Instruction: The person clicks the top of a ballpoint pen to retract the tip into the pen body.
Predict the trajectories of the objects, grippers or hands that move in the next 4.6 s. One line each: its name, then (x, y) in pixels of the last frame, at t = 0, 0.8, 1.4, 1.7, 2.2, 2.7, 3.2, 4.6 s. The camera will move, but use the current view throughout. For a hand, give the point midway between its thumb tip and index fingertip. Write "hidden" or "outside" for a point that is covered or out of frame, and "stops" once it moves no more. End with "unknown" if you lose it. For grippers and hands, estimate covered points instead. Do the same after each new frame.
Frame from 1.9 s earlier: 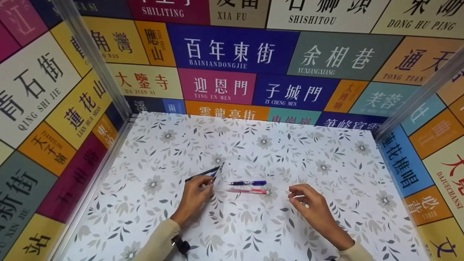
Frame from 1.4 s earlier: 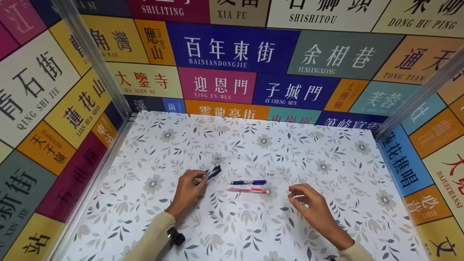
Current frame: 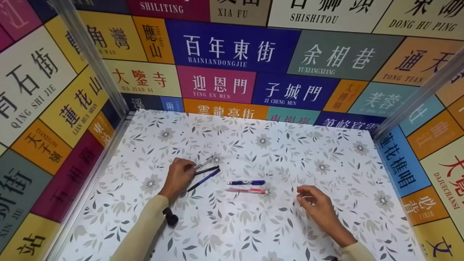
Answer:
left hand: (201, 164) (200, 163) (205, 160) (214, 163) (227, 168) (238, 173) (244, 176) (248, 178)

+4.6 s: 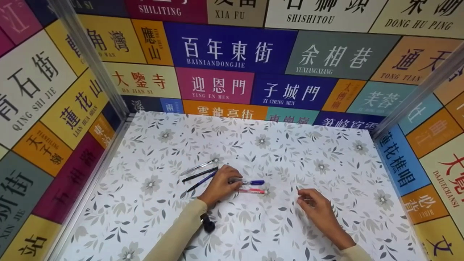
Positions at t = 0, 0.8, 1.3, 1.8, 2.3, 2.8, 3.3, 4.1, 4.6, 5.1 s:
blue and white click pen: (246, 182) (246, 183) (245, 181) (249, 180) (253, 182) (259, 184) (262, 186) (265, 187) (266, 190) (268, 192)
left hand: (247, 178) (247, 180) (247, 179) (249, 179) (254, 180) (260, 183) (262, 183) (266, 187) (268, 190) (271, 192)
right hand: (301, 193) (300, 192) (300, 190) (298, 188) (295, 187) (288, 187) (285, 185) (282, 183) stops

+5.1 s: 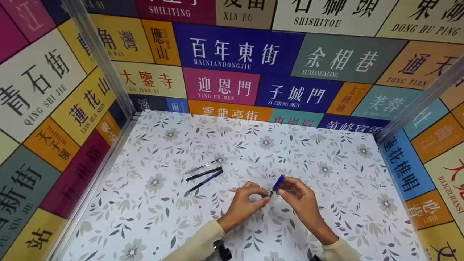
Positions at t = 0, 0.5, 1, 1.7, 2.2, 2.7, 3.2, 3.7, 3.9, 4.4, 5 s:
left hand: (275, 193) (276, 196) (278, 198) (280, 202) (280, 202) (279, 202) (279, 203) (279, 203) (280, 202) (278, 201) (273, 200)

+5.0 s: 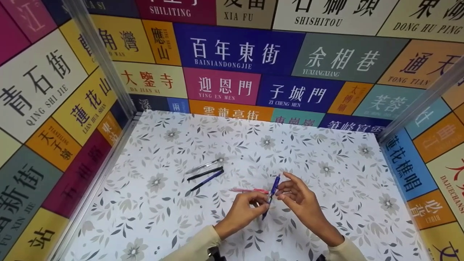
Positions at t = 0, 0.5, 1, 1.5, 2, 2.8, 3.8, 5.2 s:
blue and white click pen: (271, 196) (262, 193) (254, 192) (246, 192) (240, 191) (228, 190) (221, 189) (220, 190)
left hand: (274, 200) (265, 195) (256, 195) (249, 194) (241, 193) (230, 192) (223, 189) (225, 188)
right hand: (285, 182) (289, 182) (291, 184) (291, 185) (296, 185) stops

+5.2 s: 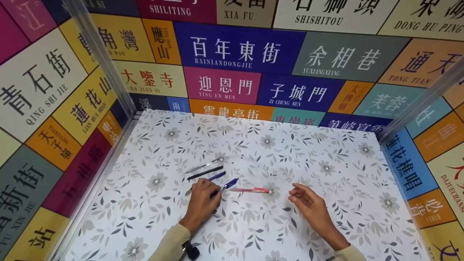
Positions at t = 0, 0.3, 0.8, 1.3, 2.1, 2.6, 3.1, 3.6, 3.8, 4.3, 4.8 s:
left hand: (226, 187) (229, 187) (237, 188) (244, 189) (255, 185) stops
right hand: (296, 188) (298, 189) (302, 191) (305, 191) stops

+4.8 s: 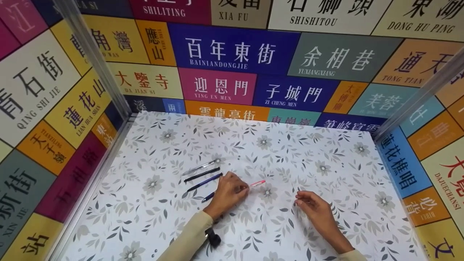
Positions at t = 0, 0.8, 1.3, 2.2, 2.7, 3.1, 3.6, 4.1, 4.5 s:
pink click pen: (249, 187) (251, 187) (254, 188) (261, 191) (264, 193) (265, 194) stops
left hand: (253, 186) (255, 184) (259, 185) (265, 189) (268, 190) (270, 192) stops
right hand: (301, 195) (296, 192) (293, 191) (289, 188) (286, 188) (283, 187) (280, 185) (278, 183) (276, 183)

